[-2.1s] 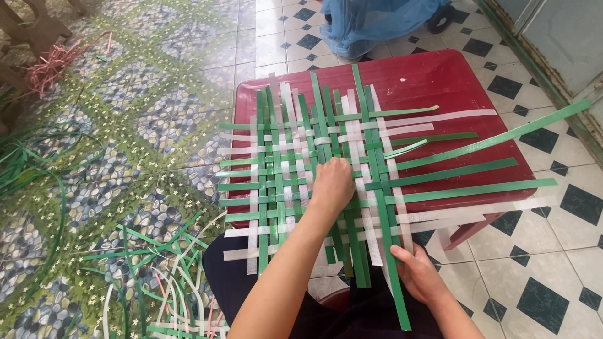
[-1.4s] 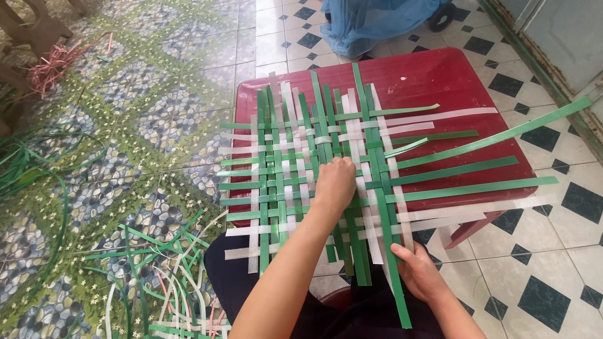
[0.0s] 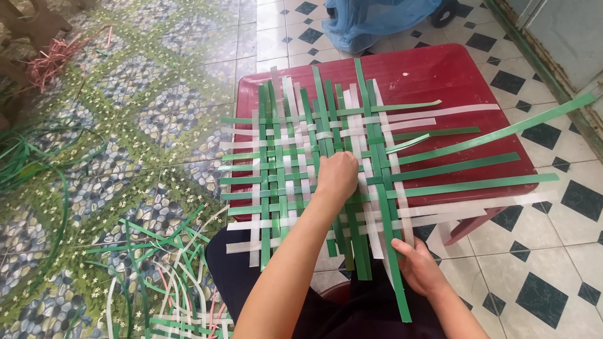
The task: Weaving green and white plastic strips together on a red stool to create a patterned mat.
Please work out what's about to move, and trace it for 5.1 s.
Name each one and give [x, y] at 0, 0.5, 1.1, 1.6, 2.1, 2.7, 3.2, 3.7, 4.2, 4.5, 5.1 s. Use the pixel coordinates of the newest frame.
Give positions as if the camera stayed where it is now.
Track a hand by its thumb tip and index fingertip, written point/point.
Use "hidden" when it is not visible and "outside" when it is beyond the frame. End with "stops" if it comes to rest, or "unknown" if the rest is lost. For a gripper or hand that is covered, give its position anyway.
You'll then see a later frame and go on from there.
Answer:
left hand: [339, 171]/[347, 177] [335, 177]/[348, 177] [339, 173]/[344, 168] [341, 173]/[345, 172] [353, 190]/[349, 184] [380, 150]/[345, 132] [366, 140]/[354, 134] [367, 138]/[358, 132] [363, 135]/[349, 126] [370, 138]/[353, 127] [358, 124]/[355, 126]
right hand: [394, 240]/[392, 230] [395, 240]/[392, 231] [395, 241]/[394, 231] [395, 241]/[393, 232] [394, 240]/[391, 230] [409, 245]/[415, 240] [391, 151]/[392, 143] [394, 152]/[394, 146] [397, 157]/[394, 147] stops

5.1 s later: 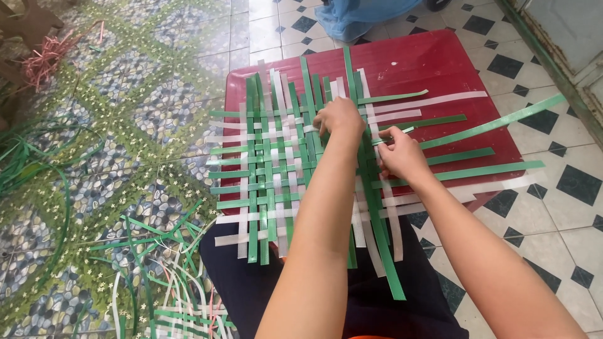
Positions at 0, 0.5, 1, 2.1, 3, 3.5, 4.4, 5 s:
green and white woven mat: [309, 160] [311, 157] [311, 157] [312, 148] [311, 143] [308, 142] stops
left hand: [343, 115]/[341, 117] [346, 113]/[341, 117] [347, 121]/[339, 114] [359, 145]/[363, 119] [366, 144]/[363, 113] [364, 142]/[366, 116] [361, 143]/[368, 115] [366, 145]/[369, 119]
right hand: [380, 148]/[376, 139] [380, 146]/[377, 138] [374, 144]/[376, 137] [370, 109]/[367, 102] [382, 98]/[375, 101] [379, 108]/[377, 116] [381, 125]/[381, 117] [382, 134]/[378, 132]

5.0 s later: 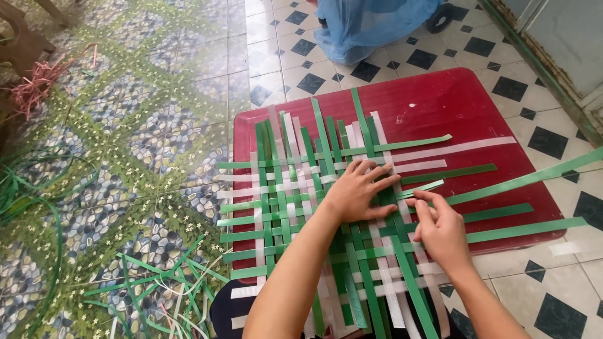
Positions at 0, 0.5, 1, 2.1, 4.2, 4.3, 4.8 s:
green and white woven mat: [332, 205] [332, 219] [333, 226] [328, 226] [321, 265] stops
long translucent white plastic strip: hidden hidden hidden hidden [444, 310] [467, 314] outside
left hand: [397, 207]/[399, 177] [401, 244]/[390, 208] [332, 264]/[295, 235] outside outside outside outside
right hand: [419, 202]/[411, 195] [412, 250]/[409, 227] [390, 251]/[401, 214] [356, 245]/[375, 202] [451, 254]/[416, 252] [481, 262]/[447, 272] [555, 327]/outside

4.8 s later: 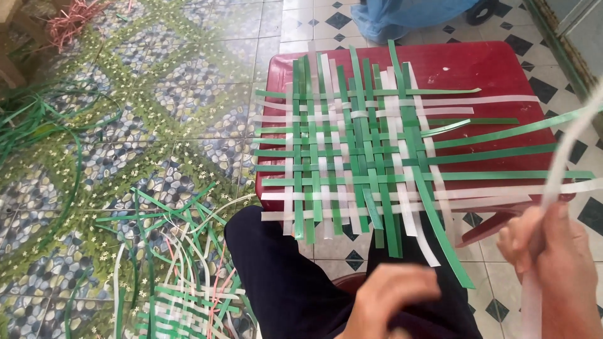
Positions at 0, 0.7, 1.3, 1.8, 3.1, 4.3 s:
green and white woven mat: [359, 141] [359, 141] [328, 143] [313, 152] [305, 141] [307, 142]
long translucent white plastic strip: [539, 240] [430, 254] [486, 226] [424, 239] [490, 217] [425, 238]
left hand: [401, 338]/[436, 290] [369, 195]/[413, 197] [409, 179]/[402, 152] [390, 181]/[383, 158] [399, 201]/[386, 191] [396, 203]/[390, 191]
right hand: [563, 199]/[517, 251] [453, 291]/[444, 292] [490, 234]/[473, 240] [426, 246]/[415, 249] [489, 220]/[487, 209] [424, 237]/[412, 233]

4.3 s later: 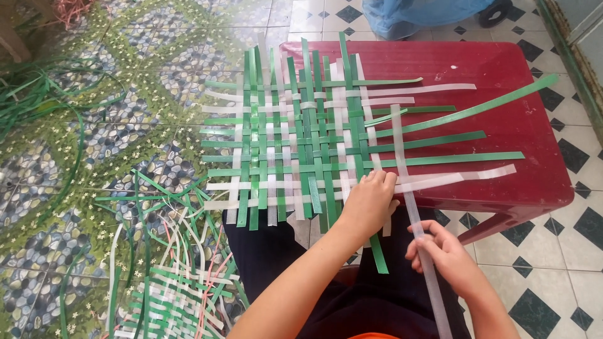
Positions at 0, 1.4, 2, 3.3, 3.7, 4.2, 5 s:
long translucent white plastic strip: [419, 237] [478, 238] [455, 231] [500, 225] [473, 228] [420, 231] [419, 229]
left hand: [394, 202]/[388, 190] [386, 165]/[390, 157] [398, 163]/[391, 159] [402, 203]/[388, 180] [402, 206]/[390, 174] [382, 159]/[383, 162] [384, 143]/[384, 134]
right hand: [418, 236]/[407, 232] [486, 223]/[478, 220] [460, 198]/[454, 189] [484, 218]/[478, 194] [464, 225]/[457, 197] [421, 227]/[419, 209] [393, 144]/[400, 145]

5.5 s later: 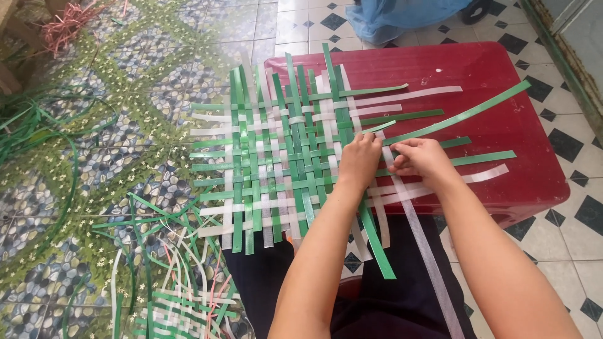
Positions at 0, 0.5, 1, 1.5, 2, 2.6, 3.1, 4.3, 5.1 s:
right hand: [397, 145]/[393, 146] [414, 145]/[408, 143] [426, 145]/[418, 142] [423, 207]/[415, 186] [419, 212]/[403, 185] [408, 205]/[393, 186] [408, 201]/[390, 180] [403, 163]/[388, 148] [387, 144]/[390, 140]

